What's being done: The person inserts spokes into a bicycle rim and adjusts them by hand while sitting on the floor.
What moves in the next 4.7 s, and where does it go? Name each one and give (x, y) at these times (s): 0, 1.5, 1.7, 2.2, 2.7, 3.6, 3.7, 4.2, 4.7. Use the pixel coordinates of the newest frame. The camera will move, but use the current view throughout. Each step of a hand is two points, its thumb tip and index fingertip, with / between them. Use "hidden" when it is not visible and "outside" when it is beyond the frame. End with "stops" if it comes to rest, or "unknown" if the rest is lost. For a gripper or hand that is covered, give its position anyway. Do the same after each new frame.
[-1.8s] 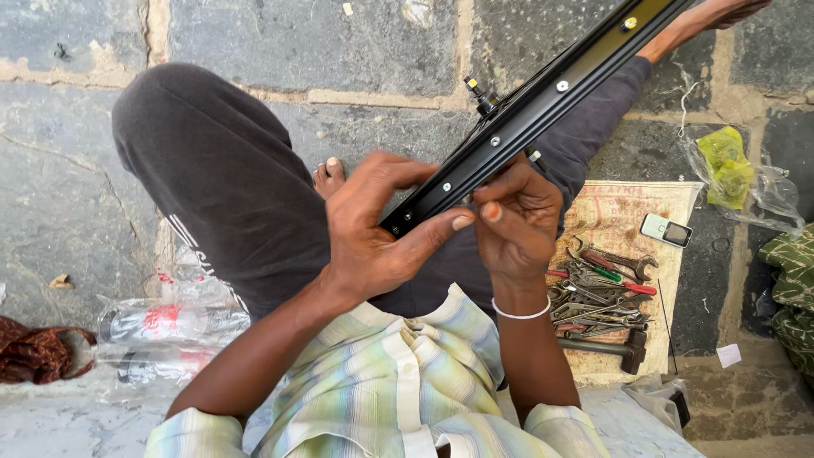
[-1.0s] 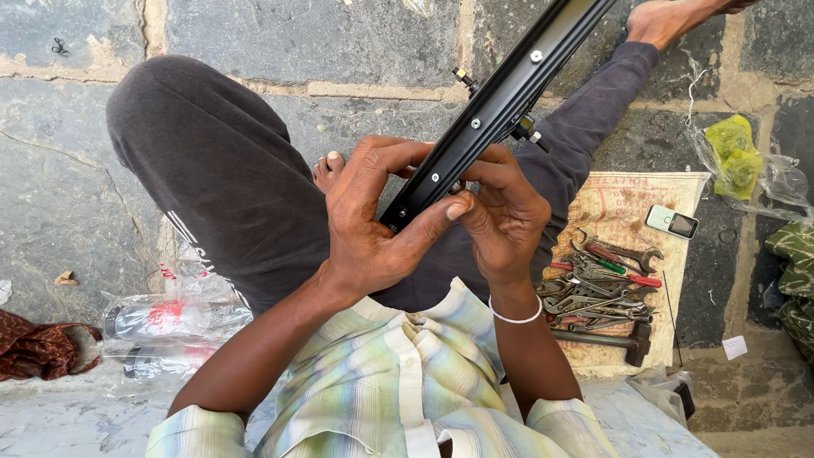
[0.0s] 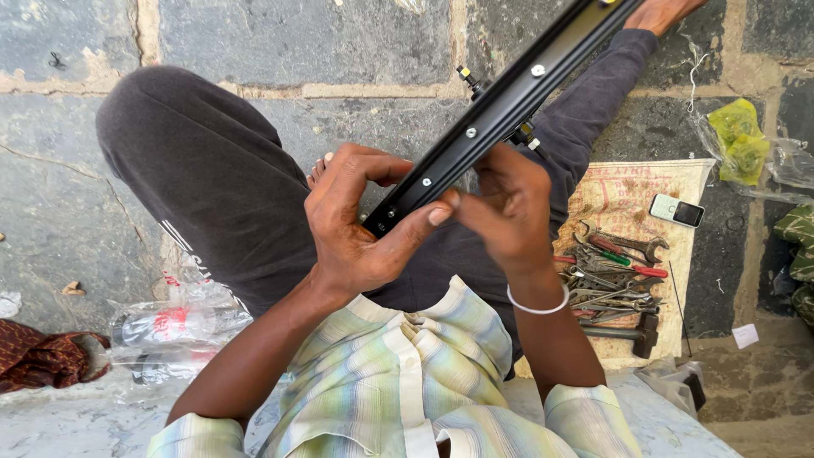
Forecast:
black spoked bicycle wheel: (502, 112) (550, 102) (558, 115) (570, 132) (566, 115) (513, 106) (512, 105) (521, 107) (525, 104)
small round metal spoke key: hidden (438, 162) (436, 172) (445, 167) (462, 165) (448, 154) (447, 153) (438, 147) (446, 139)
left hand: (446, 209)/(408, 168) (425, 201)/(412, 176) (436, 203)/(425, 178) (448, 194)/(441, 169) (462, 189)/(457, 166) (467, 190)/(423, 131) (466, 193)/(423, 135) (474, 195)/(430, 135) (478, 200)/(436, 134)
right hand: (442, 191)/(442, 165) (448, 150)/(432, 133) (452, 154)/(437, 141) (442, 183)/(447, 148) (449, 180)/(465, 126) (461, 180)/(460, 113) (464, 179)/(464, 130) (465, 173)/(476, 114) (473, 202)/(473, 152)

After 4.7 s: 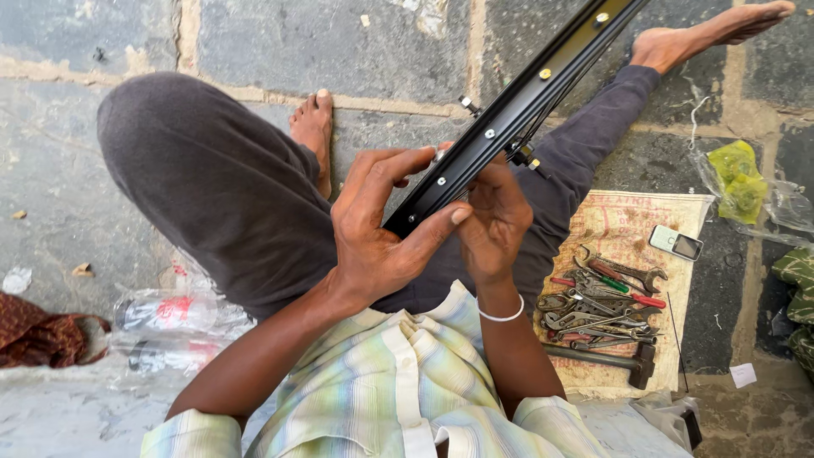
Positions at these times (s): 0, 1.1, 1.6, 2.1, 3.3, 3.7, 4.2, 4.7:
black spoked bicycle wheel: (506, 127) (513, 130) (515, 135) (509, 140) (510, 137) (504, 139) (527, 133) (541, 119)
small round metal spoke key: (439, 156) (456, 209) hidden hidden (470, 208) (465, 202) (468, 199) hidden
left hand: (464, 210)/(428, 149) (459, 228)/(444, 196) (465, 232)/(453, 195) (467, 238)/(432, 183) (471, 231)/(437, 188) (460, 229)/(421, 183) (463, 214)/(441, 149) (455, 203)/(456, 174)
right hand: (460, 214)/(463, 171) (453, 213)/(458, 187) (451, 222)/(469, 167) (458, 215)/(476, 178) (472, 203)/(494, 177) (473, 207)/(448, 176) (463, 211)/(466, 188) (464, 190)/(461, 162)

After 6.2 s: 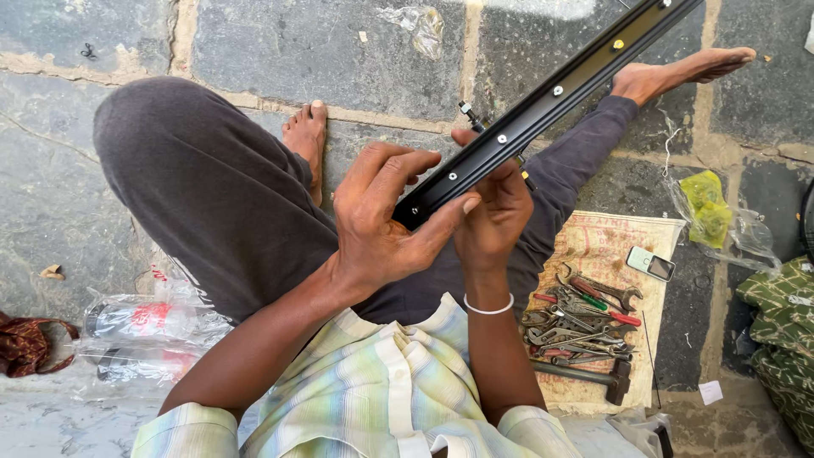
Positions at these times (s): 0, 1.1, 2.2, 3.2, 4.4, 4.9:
left hand: (468, 202)/(430, 156) (465, 198)/(438, 153) (462, 212)/(442, 182) (465, 214)/(453, 184) (472, 218)/(444, 169) (470, 200)/(480, 160)
right hand: (473, 200)/(476, 158) (457, 205)/(458, 180) (444, 204)/(461, 162) (449, 202)/(473, 147) (485, 211)/(478, 192) (487, 184)/(492, 155)

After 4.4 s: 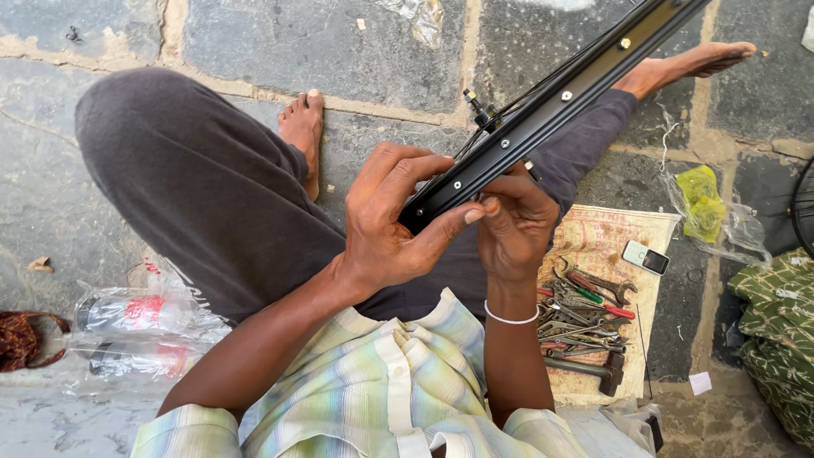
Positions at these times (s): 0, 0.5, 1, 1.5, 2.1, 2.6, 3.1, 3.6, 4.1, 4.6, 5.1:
black spoked bicycle wheel: (519, 134) (539, 129) (539, 128) (533, 123) (518, 115) (516, 117) (516, 125) (520, 133) (528, 131) (533, 124) (525, 122)
small round metal spoke key: hidden hidden hidden hidden (468, 175) (474, 178) (479, 181) (461, 146) (474, 157) (486, 165) (486, 174)
left hand: (479, 213)/(451, 160) (478, 193)/(490, 152) (464, 198)/(463, 159) (468, 189)/(465, 149) (466, 186)/(462, 146) (469, 187)/(466, 142) (472, 195)/(448, 132) (478, 199)/(445, 134) (483, 200)/(457, 135) (466, 197)/(464, 162) (469, 197)/(464, 165)
right hand: (491, 205)/(484, 185) (494, 176)/(499, 146) (451, 176)/(469, 138) (456, 176)/(469, 127) (459, 170)/(470, 137) (463, 167)/(477, 117) (470, 186)/(486, 148) (477, 161)/(486, 114) (471, 184)/(483, 158) (488, 174)/(503, 147) (474, 177)/(486, 144)

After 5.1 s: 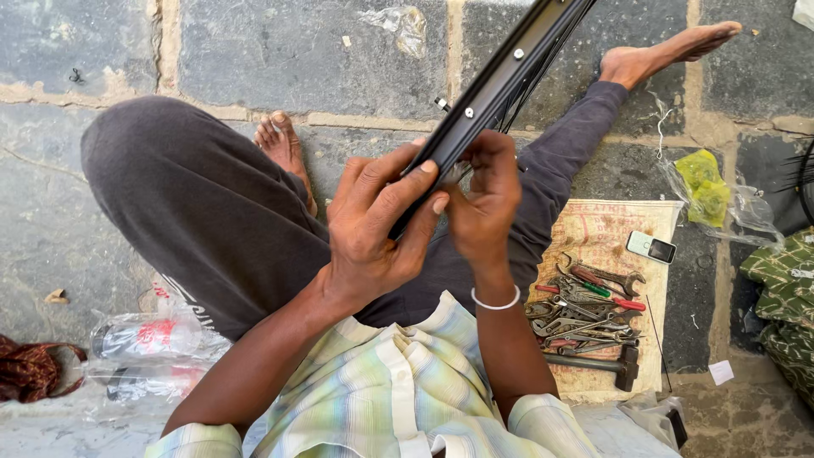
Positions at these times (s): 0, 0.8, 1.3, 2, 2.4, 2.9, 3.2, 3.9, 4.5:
left hand: (440, 196)/(428, 165) (448, 193)/(436, 161) (452, 197)/(437, 157) (453, 198)/(420, 155) (457, 200)/(420, 143) (442, 202)/(435, 172) (444, 191)/(433, 162) (441, 195)/(428, 168) (447, 194)/(426, 164)
right hand: (445, 176)/(456, 143) (452, 184)/(460, 150) (448, 184)/(464, 135) (456, 192)/(463, 157) (453, 202)/(458, 171) (466, 181)/(461, 142) (454, 176)/(450, 147) (441, 185)/(447, 141) (443, 181)/(447, 133)

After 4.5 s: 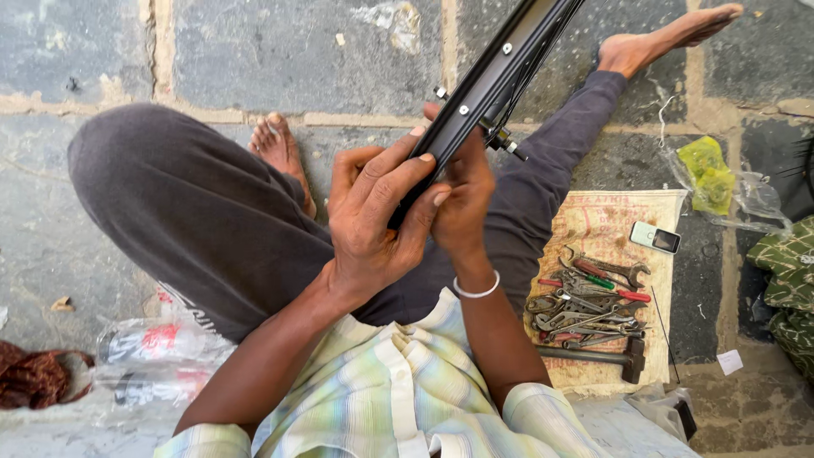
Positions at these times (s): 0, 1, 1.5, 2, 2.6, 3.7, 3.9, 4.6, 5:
left hand: (446, 188)/(425, 158) (452, 194)/(410, 145) (442, 187)/(403, 135) (447, 194)/(410, 139) (444, 169)/(428, 120) (445, 189)/(429, 157) (446, 194)/(432, 160) (452, 205)/(438, 168) (450, 196)/(415, 144)
right hand: (444, 175)/(447, 127) (452, 180)/(451, 138) (451, 181)/(444, 136) (440, 187)/(444, 143) (453, 183)/(464, 160) (446, 194)/(454, 148) (440, 185)/(460, 131) (448, 188)/(464, 146) (450, 180)/(465, 142)

